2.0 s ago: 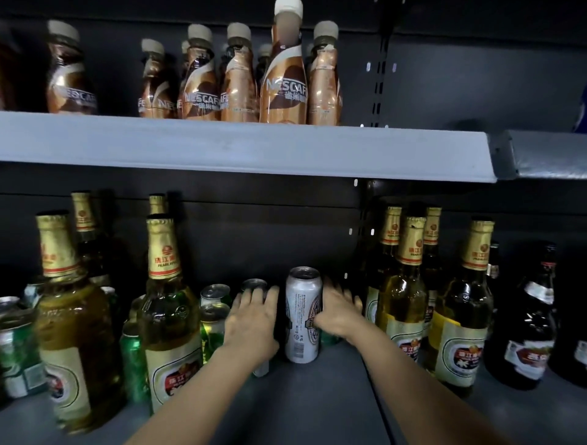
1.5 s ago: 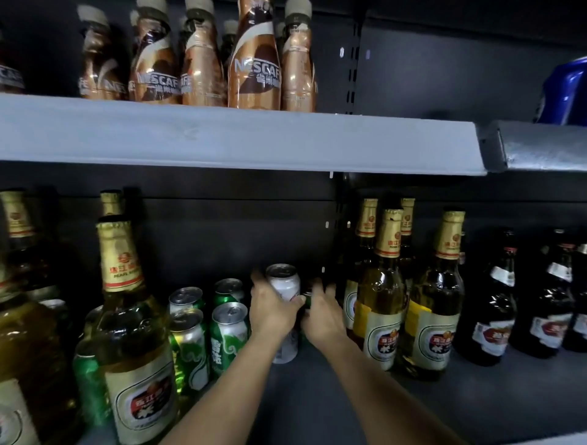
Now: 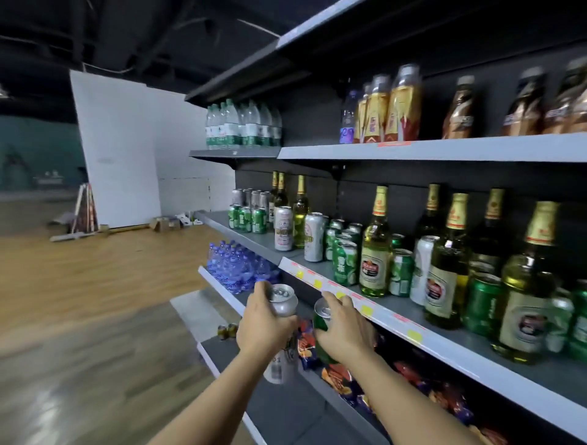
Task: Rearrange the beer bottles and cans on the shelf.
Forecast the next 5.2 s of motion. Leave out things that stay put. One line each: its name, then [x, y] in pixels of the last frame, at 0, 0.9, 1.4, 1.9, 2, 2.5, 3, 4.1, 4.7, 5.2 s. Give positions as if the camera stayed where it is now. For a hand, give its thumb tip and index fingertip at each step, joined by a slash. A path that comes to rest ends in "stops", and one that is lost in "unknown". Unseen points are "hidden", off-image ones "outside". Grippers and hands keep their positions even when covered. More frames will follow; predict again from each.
tall white beer can: [282, 332] [228, 238] [244, 215] [252, 217] stops
green beer can: [324, 328] [254, 242] [259, 224] [267, 228] stops
gold-necked beer bottle: [530, 289] [530, 289] [530, 289] [530, 289] [530, 289] [530, 289] [530, 289] outside outside outside
left hand: [295, 316]/[276, 292] [237, 233]/[229, 218] [252, 208]/[243, 195] [259, 211]/[253, 200] [258, 211]/[251, 198] [278, 206]/[279, 194] [379, 276]/[390, 257] outside outside outside
right hand: [312, 325]/[321, 290] [248, 238]/[257, 222] [254, 222]/[262, 208] [259, 223]/[271, 211] [258, 219]/[267, 207] [287, 221]/[292, 215] [442, 314]/[457, 304] outside outside outside

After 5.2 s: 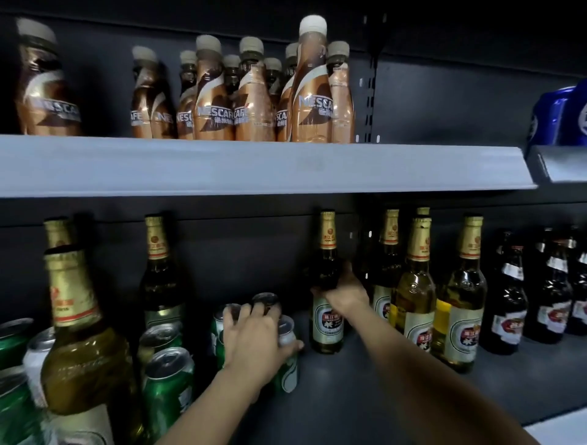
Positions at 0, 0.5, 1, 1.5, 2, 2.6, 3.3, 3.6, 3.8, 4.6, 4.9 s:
gold-necked beer bottle: outside outside outside outside outside outside outside outside outside [254, 438] [342, 364]
green beer can: [226, 353] [241, 384] [247, 383] outside hidden outside outside outside stops
green beer can: [285, 353] [277, 358] [304, 396] outside outside outside outside stops
left hand: [306, 337]/[283, 303] [260, 363]/[244, 311] [256, 377]/[252, 325] outside unknown
right hand: [310, 287]/[344, 259] [250, 343]/[266, 303] [282, 374]/[298, 329] outside unknown

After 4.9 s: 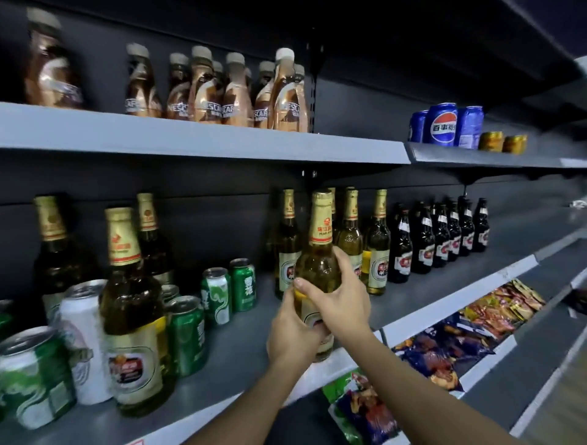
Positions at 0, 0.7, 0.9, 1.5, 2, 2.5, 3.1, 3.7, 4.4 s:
gold-necked beer bottle: [317, 277] [307, 255] [306, 254] [307, 257] [307, 257] [307, 257] hidden hidden hidden
green beer can: [216, 295] [216, 295] [216, 295] [226, 305] [219, 297] [245, 310] outside hidden hidden
green beer can: [242, 284] [242, 284] [242, 284] [241, 283] [237, 283] [256, 298] outside hidden hidden
left hand: [326, 321]/[299, 284] [315, 284]/[288, 259] [318, 287]/[290, 265] [235, 289]/[219, 256] [227, 296]/[220, 264] [252, 313]/[241, 277] outside unknown
right hand: [295, 281]/[324, 248] [293, 253]/[309, 236] [292, 254]/[313, 235] [248, 281]/[241, 248] [237, 286]/[239, 256] [254, 315]/[255, 272] outside unknown

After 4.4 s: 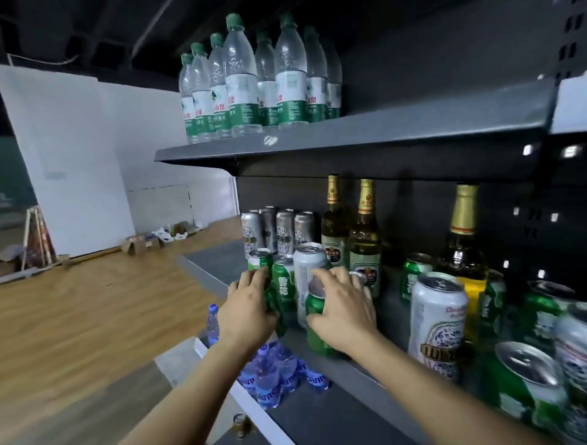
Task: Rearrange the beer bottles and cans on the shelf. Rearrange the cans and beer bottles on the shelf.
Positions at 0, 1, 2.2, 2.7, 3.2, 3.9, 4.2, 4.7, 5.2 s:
tall white beer can: [309, 278] [315, 287] [195, 233] [229, 225] [259, 234] stops
green beer can: [269, 307] [287, 294] [288, 289] stops
green beer can: [321, 317] [381, 317] stops
tall white beer can: [437, 326] [437, 326] [437, 326] [437, 326] [437, 326] [437, 326] [437, 326] [435, 335] [315, 243]
left hand: [273, 308]/[265, 264] [294, 290]/[294, 246] [194, 239]/[212, 236] [222, 240]/[226, 230] [247, 238]/[241, 227] [251, 243]/[251, 230] [269, 250]/[267, 238] [299, 272]/[306, 260] [270, 262]/[301, 248]
right hand: [309, 312]/[310, 269] [293, 264]/[332, 237] [189, 203]/[197, 199] [220, 207]/[238, 194] [255, 226]/[269, 212] [260, 208]/[278, 195] [315, 210]/[331, 205] [417, 295]/[487, 312] [311, 203]/[342, 211]

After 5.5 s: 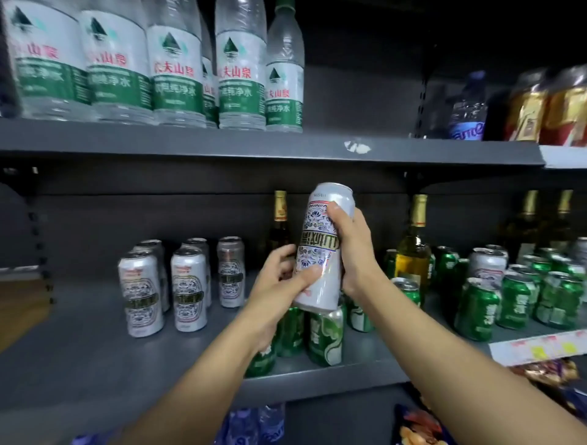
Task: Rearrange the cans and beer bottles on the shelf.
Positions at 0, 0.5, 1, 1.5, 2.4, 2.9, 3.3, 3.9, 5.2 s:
gold-necked beer bottle: [280, 231] [280, 231] [280, 231] [280, 231] [280, 231] [280, 243] [294, 232] outside outside
tall white beer can: [324, 248] [224, 246] [228, 286] [230, 285] [233, 274] [233, 274] [233, 274] [233, 274] hidden
left hand: [321, 270]/[302, 247] [218, 276]/[218, 258] [193, 272]/[189, 238] [194, 278]/[191, 243] [278, 264]/[263, 248] [276, 276]/[260, 242] [287, 251]/[264, 212] [555, 273]/[522, 252] outside
right hand: [319, 206]/[324, 211] [225, 204]/[226, 205] [219, 266]/[237, 247] [221, 266]/[241, 249] [278, 244]/[300, 242] [266, 247]/[292, 230] [273, 243]/[304, 213] [573, 287]/outside outside

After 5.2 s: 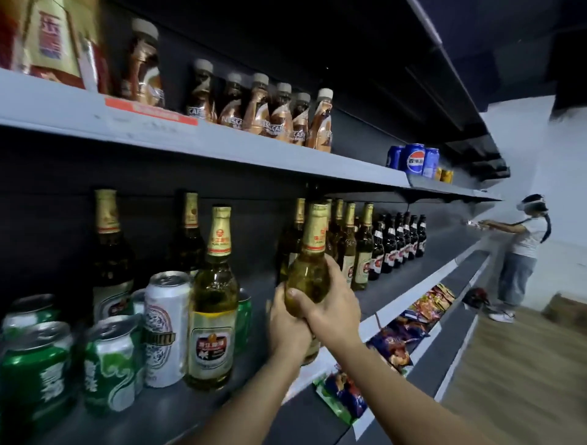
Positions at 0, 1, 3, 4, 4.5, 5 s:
gold-necked beer bottle: [214, 305] [214, 305] [230, 293] [277, 263] [281, 262] [298, 260]
gold-necked beer bottle: [309, 280] [268, 264] [262, 230] stops
left hand: [306, 296]/[298, 282] [285, 298]/[266, 280] [271, 353]/[271, 342] [287, 291]/[266, 288] [292, 300]/[262, 283] [245, 303]/[245, 294]
right hand: [287, 289]/[321, 253] [278, 308]/[275, 280] [218, 310]/[225, 266] [277, 292]/[281, 260] [282, 280]/[291, 252] [229, 299]/[225, 291]

